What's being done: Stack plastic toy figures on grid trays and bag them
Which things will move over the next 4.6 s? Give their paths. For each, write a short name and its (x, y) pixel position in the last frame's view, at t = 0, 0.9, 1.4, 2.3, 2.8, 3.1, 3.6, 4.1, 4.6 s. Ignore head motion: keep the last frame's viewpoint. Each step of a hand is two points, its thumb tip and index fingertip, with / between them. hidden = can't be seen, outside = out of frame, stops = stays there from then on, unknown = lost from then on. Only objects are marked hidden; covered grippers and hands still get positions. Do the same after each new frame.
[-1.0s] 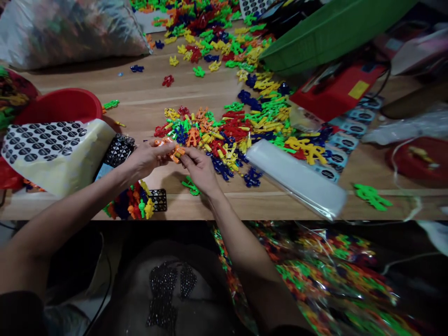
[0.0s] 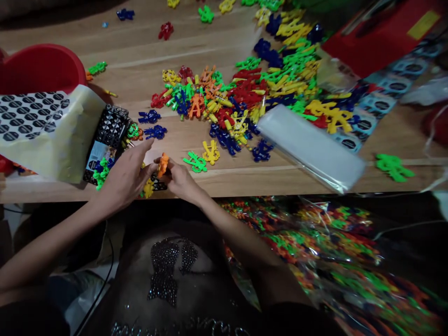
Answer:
red toy figure: (186, 73) (186, 73) (185, 61) (163, 128) (160, 154) (163, 152) hidden hidden hidden
yellow toy figure: hidden hidden (191, 119) (191, 119) (191, 119) (191, 119) (191, 119) (193, 116) (174, 172)
left hand: (152, 166)/(155, 140) (152, 171)/(156, 172) (152, 172)/(157, 171) (151, 165)/(157, 144) (151, 166)/(163, 144) (152, 167)/(162, 149) (158, 170)/(163, 154) (158, 167)/(157, 168) (157, 168)/(164, 157)
right hand: (162, 176)/(153, 167) (182, 112)/(185, 99) (180, 82)/(180, 83) (169, 151)/(159, 134) (159, 170)/(151, 155) (160, 168)/(151, 154) (150, 173)/(143, 168) (183, 132)/(182, 130) (167, 182)/(159, 169)

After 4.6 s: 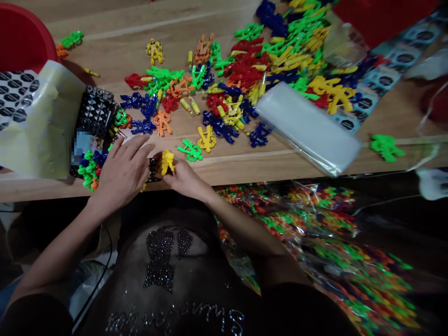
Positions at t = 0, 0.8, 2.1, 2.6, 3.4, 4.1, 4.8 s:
yellow toy figure: (167, 162) hidden (150, 183) stops
dark blue toy figure: (247, 110) (247, 110) (247, 110) (246, 100) (149, 139) (157, 144) hidden
left hand: (148, 160)/(156, 147) (160, 168)/(160, 159) (156, 163)/(156, 160) (152, 161)/(158, 152) (156, 154)/(153, 126) (154, 157)/(155, 128) (154, 161)/(162, 148)
right hand: (161, 173)/(151, 159) (202, 115)/(203, 112) (152, 170)/(144, 166) (241, 88)/(235, 91) (173, 139)/(184, 133) (157, 161)/(153, 149) unknown

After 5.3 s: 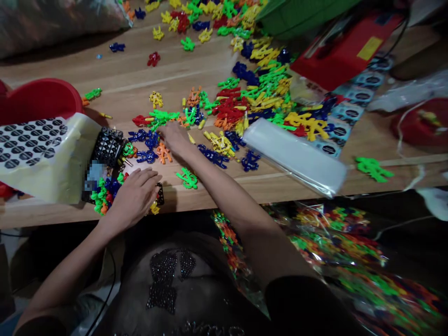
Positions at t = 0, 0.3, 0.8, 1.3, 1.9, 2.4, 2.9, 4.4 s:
dark blue toy figure: (146, 157) (146, 157) (149, 154) (132, 137) (135, 150) (136, 153) (139, 159) hidden
small yellow peg: hidden hidden (173, 142) (158, 146) (152, 157) (153, 159) (157, 162) hidden
left hand: (157, 188)/(162, 178) (143, 157)/(148, 152) (146, 158)/(152, 148) (142, 143)/(130, 134) (146, 157)/(140, 146) (156, 158)/(140, 153) (159, 159)/(145, 157) (168, 176)/(168, 160)
right hand: (164, 133)/(158, 135) (165, 136)/(158, 135) (173, 144)/(167, 136) (154, 149)/(150, 143) (151, 159)/(158, 151) (155, 160)/(163, 157) (159, 162)/(166, 163) (180, 164)/(175, 164)

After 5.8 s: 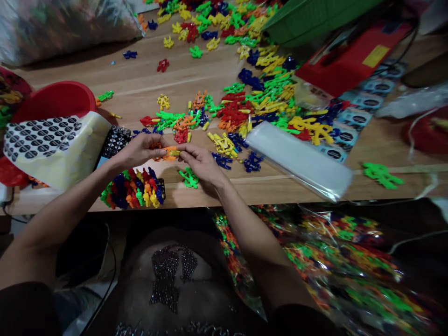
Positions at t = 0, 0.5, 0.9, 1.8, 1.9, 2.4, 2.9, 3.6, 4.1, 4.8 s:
green toy figure: (189, 177) (189, 177) (189, 177) (189, 177) (189, 177) (194, 180) (183, 137) (169, 144) (175, 168) hidden
small yellow peg: hidden hidden hidden hidden hidden (235, 145) (203, 155) (183, 153) hidden hidden
left hand: (173, 155)/(168, 154) (166, 156)/(165, 156) (173, 164)/(172, 144) (166, 175)/(167, 168) (169, 173)/(168, 164) (193, 171)/(200, 178) (192, 145)/(187, 143) (185, 149)/(168, 147) (166, 174)/(165, 160) (167, 178)/(168, 171)
right hand: (177, 154)/(171, 152) (176, 159)/(174, 151) (178, 170)/(167, 159) (174, 181)/(167, 176) (199, 164)/(194, 163) (233, 148)/(235, 141) (204, 158)/(197, 150) (181, 157)/(188, 150) (171, 178)/(164, 170) unknown

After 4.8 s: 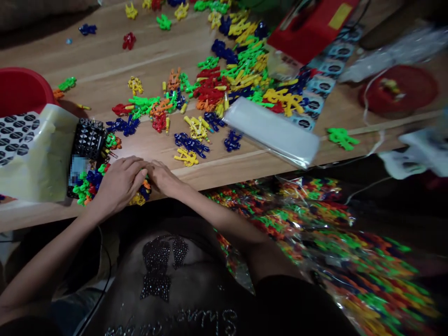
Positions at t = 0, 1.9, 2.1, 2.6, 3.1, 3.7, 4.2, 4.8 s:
black grid tray stacked with toy figures: (113, 185) (153, 170) stops
clear plastic bag: hidden (258, 120) (287, 89) (275, 31) (153, 122) (126, 108) (136, 97) (108, 96)
left hand: (147, 172)/(149, 164) (122, 153)/(115, 138) (117, 152)/(112, 137) (137, 136)/(131, 120) (124, 121)/(125, 122) (112, 127)/(125, 138) (159, 167)/(126, 104) (104, 119)/(115, 123)

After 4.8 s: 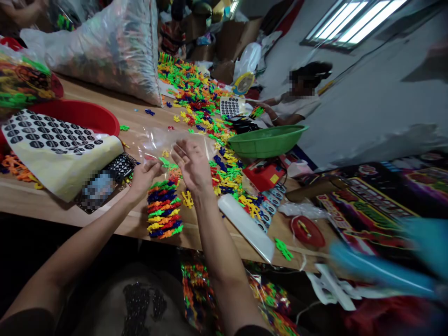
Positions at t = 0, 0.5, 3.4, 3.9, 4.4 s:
black grid tray stacked with toy figures: (164, 209) (164, 209) (159, 250) (159, 258) (159, 250)
clear plastic bag: (175, 154) (162, 168) (160, 208) (162, 222) (161, 222)
left hand: (166, 163)/(163, 166) (171, 168)/(158, 169) (149, 215)/(149, 216) (147, 227)/(148, 222) (136, 230)/(136, 222)
right hand: (186, 142)/(184, 145) (163, 171)/(164, 171) (169, 219)/(167, 216) (168, 247)/(167, 245) (180, 245)/(181, 237)

